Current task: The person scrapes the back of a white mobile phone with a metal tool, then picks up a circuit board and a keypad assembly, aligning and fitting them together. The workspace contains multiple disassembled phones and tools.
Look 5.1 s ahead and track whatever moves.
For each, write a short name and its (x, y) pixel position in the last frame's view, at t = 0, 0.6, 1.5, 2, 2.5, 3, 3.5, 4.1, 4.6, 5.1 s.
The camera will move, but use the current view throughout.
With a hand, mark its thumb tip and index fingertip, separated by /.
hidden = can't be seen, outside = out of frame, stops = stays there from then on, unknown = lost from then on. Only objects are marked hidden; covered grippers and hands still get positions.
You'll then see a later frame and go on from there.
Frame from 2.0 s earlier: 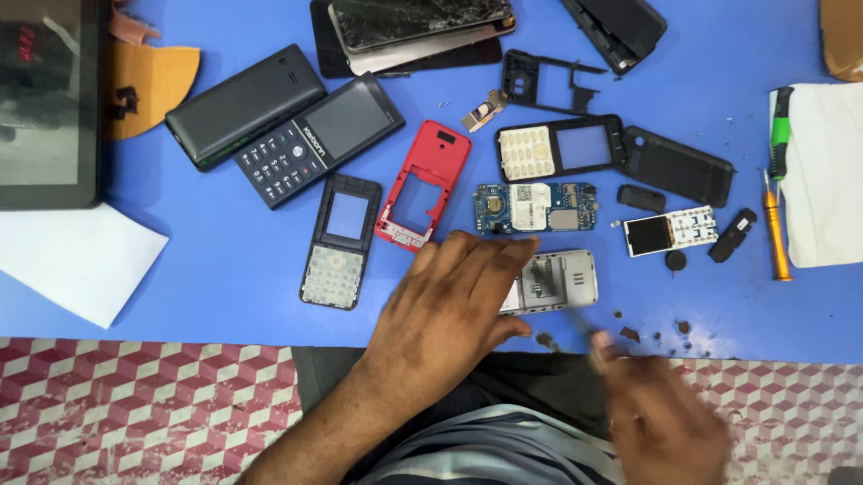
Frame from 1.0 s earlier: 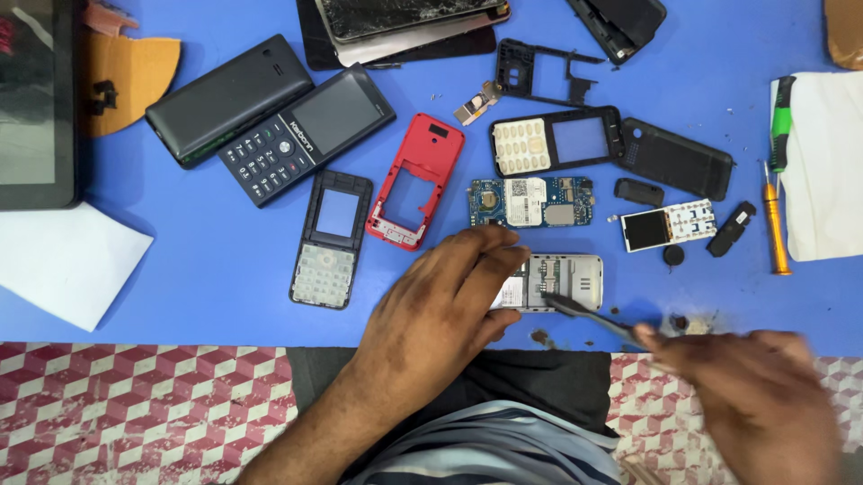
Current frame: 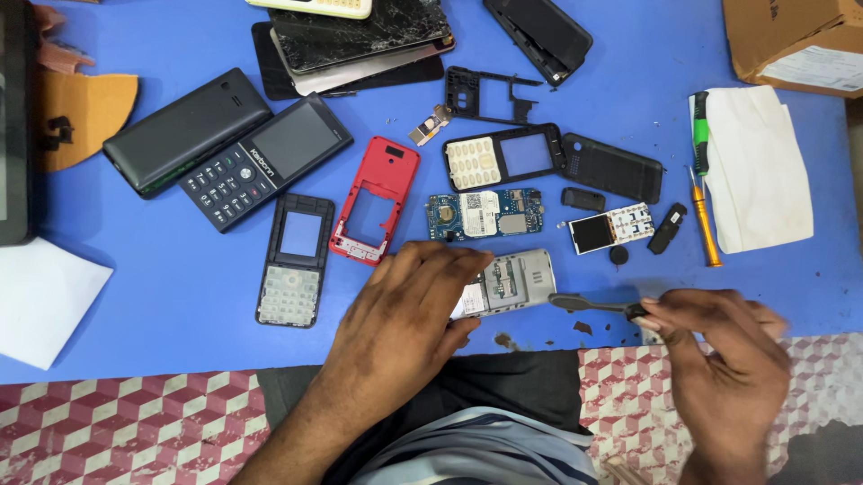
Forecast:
dark toothbrush-like cleaning tool: (620, 309) (567, 307) (564, 305) (566, 309) (586, 297) (595, 285) (584, 295) (594, 285) (579, 291) (538, 315)
right hand: (646, 311)/(648, 300) (621, 315)/(612, 309) (619, 310)/(610, 311) (623, 322)/(616, 315) (629, 317)/(624, 314) (633, 318)/(621, 317) (642, 315)/(624, 317) (632, 305)/(621, 296) (636, 302)/(625, 317) (602, 320)/(596, 320)

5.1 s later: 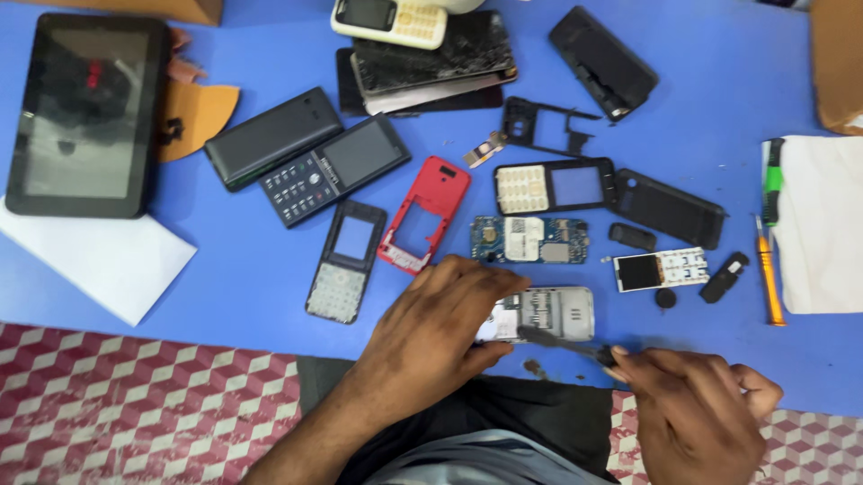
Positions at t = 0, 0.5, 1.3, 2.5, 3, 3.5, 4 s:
white mobile phone without back cover: (533, 315) (526, 308) (524, 312) (535, 318) (531, 319) (530, 321) (552, 317)
dark toothbrush-like cleaning tool: (583, 349) (549, 333) (551, 331) (546, 341) (546, 346) (567, 349) (600, 359)
left hand: (507, 354)/(520, 280) (504, 359)/(516, 264) (499, 357)/(512, 265) (499, 358)/(512, 279) (489, 353)/(511, 283) (483, 352)/(502, 303) (519, 354)/(516, 317)
right hand: (652, 366)/(644, 364) (584, 369)/(581, 351) (582, 353)/(581, 338) (599, 353)/(585, 344) (608, 376)/(578, 344) (615, 374)/(617, 368) (626, 398)/(625, 371)

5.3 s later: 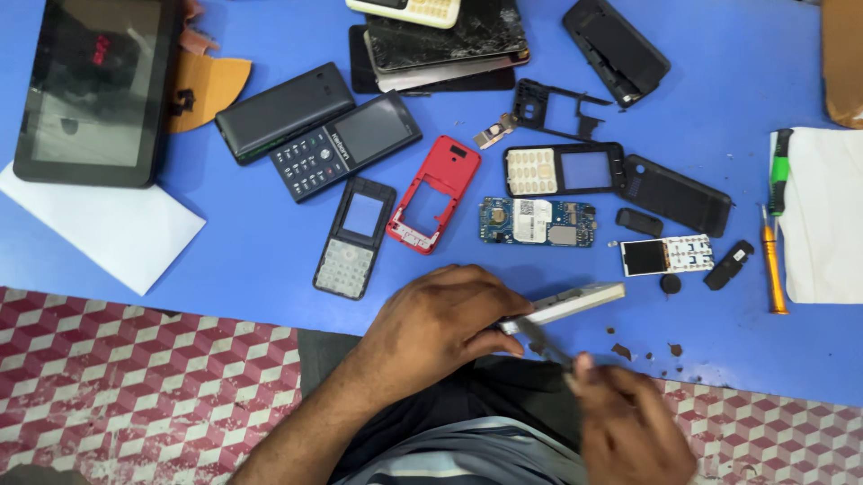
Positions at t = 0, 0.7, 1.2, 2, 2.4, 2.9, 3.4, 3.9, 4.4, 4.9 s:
white mobile phone without back cover: (561, 307) (555, 304) (554, 296) (554, 298) (556, 296) (556, 311) (543, 310) (542, 309) (548, 308) (549, 311)
dark toothbrush-like cleaning tool: (561, 360) (562, 371) (568, 350) (597, 314) (584, 360) (554, 349) (561, 331) (560, 357) (567, 333) (562, 343)
left hand: (521, 359)/(519, 308) (514, 367)/(513, 312) (520, 346)/(511, 300) (521, 356)/(529, 265) (520, 356)/(528, 271) (519, 360)/(532, 248) (510, 358)/(523, 255) (507, 358)/(526, 254) stops
right hand: (579, 381)/(580, 361) (593, 393)/(588, 366) (600, 357)/(608, 343) (614, 355)/(619, 325) (601, 385)/(596, 360) (594, 388)/(582, 352) (600, 372)/(583, 335) (592, 380)/(581, 354) (598, 364)/(587, 335) (609, 365)/(571, 326)

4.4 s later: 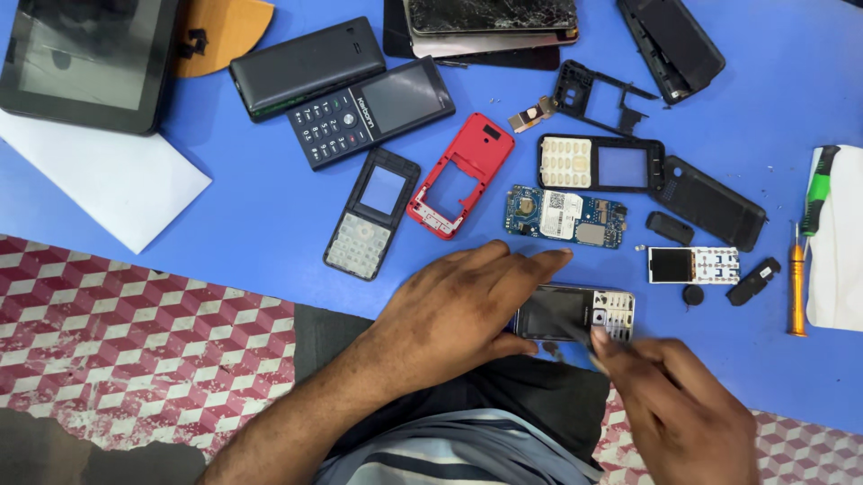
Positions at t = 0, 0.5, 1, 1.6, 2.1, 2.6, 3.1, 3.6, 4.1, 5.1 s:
white mobile phone without back cover: (574, 314) (575, 317) (580, 323) (583, 320) (590, 321) (592, 315) (586, 334) (573, 320) (569, 311) (551, 333)
dark toothbrush-like cleaning tool: (583, 337) (576, 347) (587, 318) (644, 360) (620, 377) (596, 354) (547, 364) (536, 375) (548, 361) (606, 328)
left hand: (527, 358)/(565, 254) (524, 361)/(563, 256) (527, 363)/(564, 261) (532, 358)/(565, 273) (547, 361)/(559, 297) (552, 351)/(555, 302) (541, 346)/(553, 280) (512, 318)/(517, 297) (510, 310)/(521, 289) (526, 297)/(531, 289)
right hand: (611, 372)/(604, 342) (623, 375)/(589, 331) (616, 358)/(586, 313) (640, 401)/(648, 378) (612, 418)/(628, 392) (577, 390)/(596, 375) (550, 391)/(573, 365) (588, 394)/(588, 377) (564, 391)/(575, 361) (645, 350)/(635, 340)

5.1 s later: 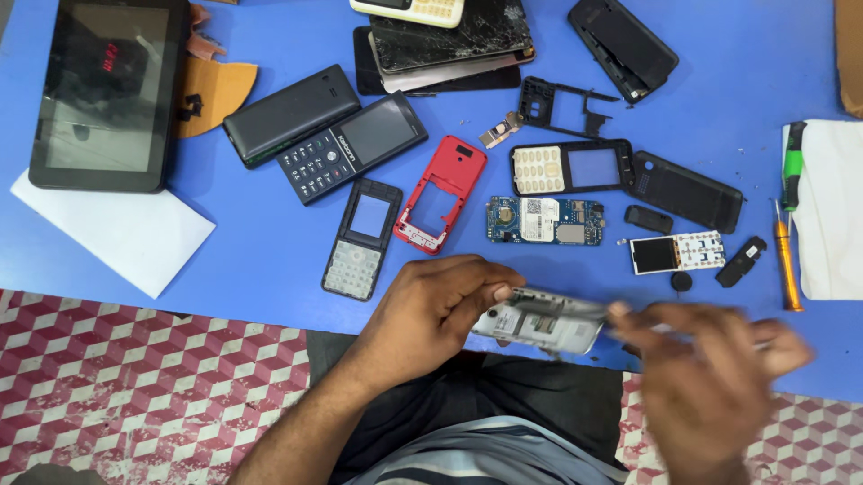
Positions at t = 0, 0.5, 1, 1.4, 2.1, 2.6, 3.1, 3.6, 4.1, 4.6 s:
white mobile phone without back cover: (538, 321) (537, 318) (537, 311) (537, 311) (559, 294) (562, 290) (556, 280) (557, 286) (562, 288) (551, 279)
dark toothbrush-like cleaning tool: (596, 314) (597, 335) (567, 349) (606, 325) (581, 322) (561, 327) (553, 323) (561, 332) (803, 298) (614, 339)
left hand: (510, 290)/(516, 283) (504, 284)/(510, 277) (501, 280)/(507, 273) (501, 281)/(508, 274) (498, 295)/(502, 284) (504, 314)/(501, 291) (501, 310)/(503, 248) (503, 312)/(507, 255) (502, 309)/(507, 255) (494, 291)/(514, 258)
right hand: (635, 331)/(623, 321) (635, 361)/(623, 336) (634, 366)/(619, 352) (639, 357)/(627, 335) (602, 340)/(612, 324) (587, 340)/(596, 328) (582, 336)/(589, 331) (605, 329)/(609, 325) (774, 327)/(763, 336) (625, 366)/(634, 350)

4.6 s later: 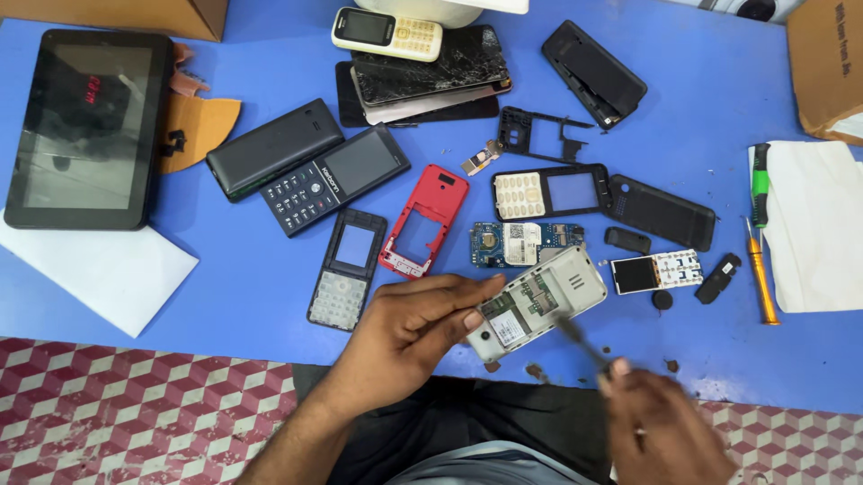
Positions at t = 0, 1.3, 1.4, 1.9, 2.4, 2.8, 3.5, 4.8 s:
white mobile phone without back cover: (534, 304) (527, 298) (525, 295) (525, 300) (536, 325) (528, 319) (523, 344) (532, 332)
dark toothbrush-like cleaning tool: (599, 360) (550, 377) (596, 349) (643, 348) (632, 333) (623, 326) (614, 362) (629, 396)
left hand: (479, 318)/(498, 284) (471, 308)/(492, 279) (467, 307)/(491, 278) (467, 313)/(489, 282) (481, 326)/(502, 300) (474, 319)/(496, 297) (493, 334)/(505, 309) (510, 363)/(523, 329)
right hand: (611, 387)/(619, 370) (567, 393)/(571, 379) (600, 369)/(607, 381) (652, 353)/(659, 347) (643, 363)/(655, 351) (636, 358)/(645, 337) (632, 395)/(636, 372) (655, 430)/(647, 402)

